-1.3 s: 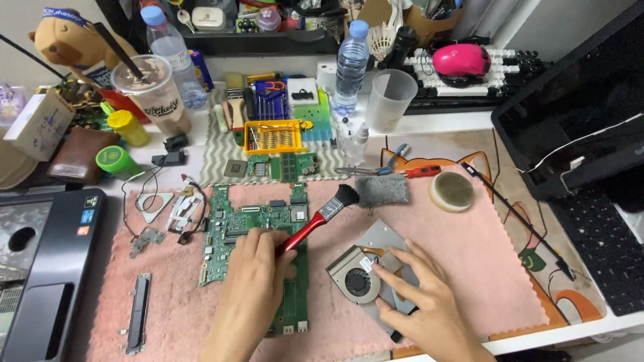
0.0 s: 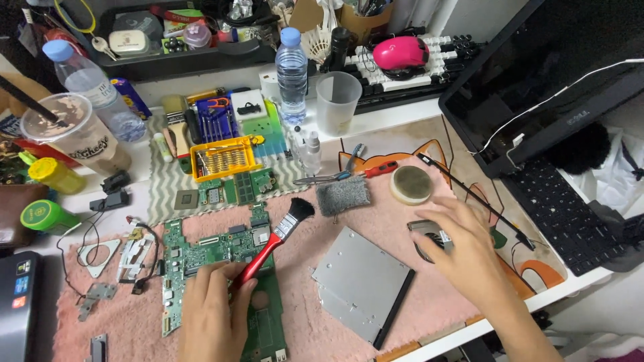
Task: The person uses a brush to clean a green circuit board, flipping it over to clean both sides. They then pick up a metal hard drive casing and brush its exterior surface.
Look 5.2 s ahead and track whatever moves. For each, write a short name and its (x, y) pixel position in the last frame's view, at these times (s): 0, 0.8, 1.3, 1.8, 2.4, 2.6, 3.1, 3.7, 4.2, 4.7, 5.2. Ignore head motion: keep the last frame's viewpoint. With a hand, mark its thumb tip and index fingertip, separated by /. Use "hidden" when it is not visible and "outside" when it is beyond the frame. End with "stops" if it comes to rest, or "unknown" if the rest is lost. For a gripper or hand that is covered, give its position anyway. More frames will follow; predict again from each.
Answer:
red-handled paintbrush: (266, 249) (263, 263) (270, 268) (263, 268) (270, 263) (268, 259) (259, 266) (261, 264) (312, 262) (457, 218) (484, 236)
small clear spray bottle: (312, 154) (312, 154) (315, 148) (337, 136) stops
thin metal tool: (336, 217) (336, 217) (336, 217) (338, 215) (364, 215) (373, 215) (309, 161) stops
left hand: (252, 283)/(242, 269) (245, 295)/(237, 277) (253, 298)/(244, 282) (245, 298)/(238, 285) (252, 294)/(245, 280) (252, 291)/(245, 276) (242, 296)/(236, 281) (244, 294)/(237, 282) (306, 282)/(295, 267) (406, 326)/(346, 250) (343, 311)/(402, 256)
right hand: (415, 240)/(417, 217) (371, 162)/(366, 156) (310, 157)/(317, 151) (335, 203)/(341, 207) (354, 220)/(371, 231) (387, 219)/(391, 229) (305, 171)/(307, 173) (300, 159)/(306, 159) (335, 259)/(315, 238) (430, 214)/(423, 218) (459, 222)/(456, 223)

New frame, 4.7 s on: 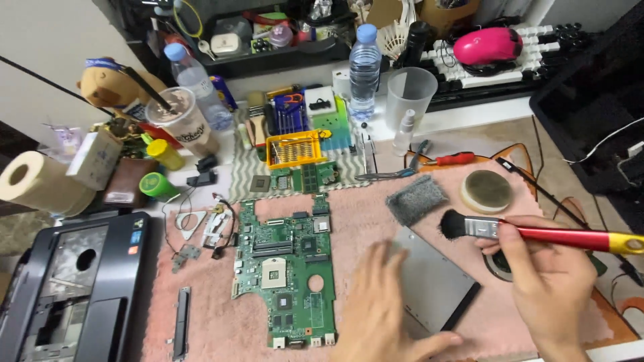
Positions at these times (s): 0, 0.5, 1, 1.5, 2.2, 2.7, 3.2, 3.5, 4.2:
red-handled paintbrush: (538, 233) (573, 259) (588, 262) (587, 265) (445, 234) (457, 241) (463, 240) (473, 241) (484, 250)
silver metal optical drive: (428, 285) (424, 298) (437, 295) (393, 284) (389, 287) (386, 285) (385, 281) (387, 280) (387, 276)
left hand: (462, 339)/(404, 250) (395, 311)/(465, 267) (430, 351)/(460, 253) (424, 288)/(365, 240) (379, 359)/(365, 241) (366, 345)/(353, 235) (367, 345)/(354, 233) (369, 342)/(356, 233) (368, 339)/(357, 233)
right hand: (504, 224)/(495, 229) (542, 239)/(538, 240) (562, 243)/(557, 246) (558, 245)/(556, 240) (426, 248)/(421, 242) (429, 246)/(418, 246) (432, 245)/(419, 248) (437, 244)/(422, 246) (441, 248)/(426, 248)

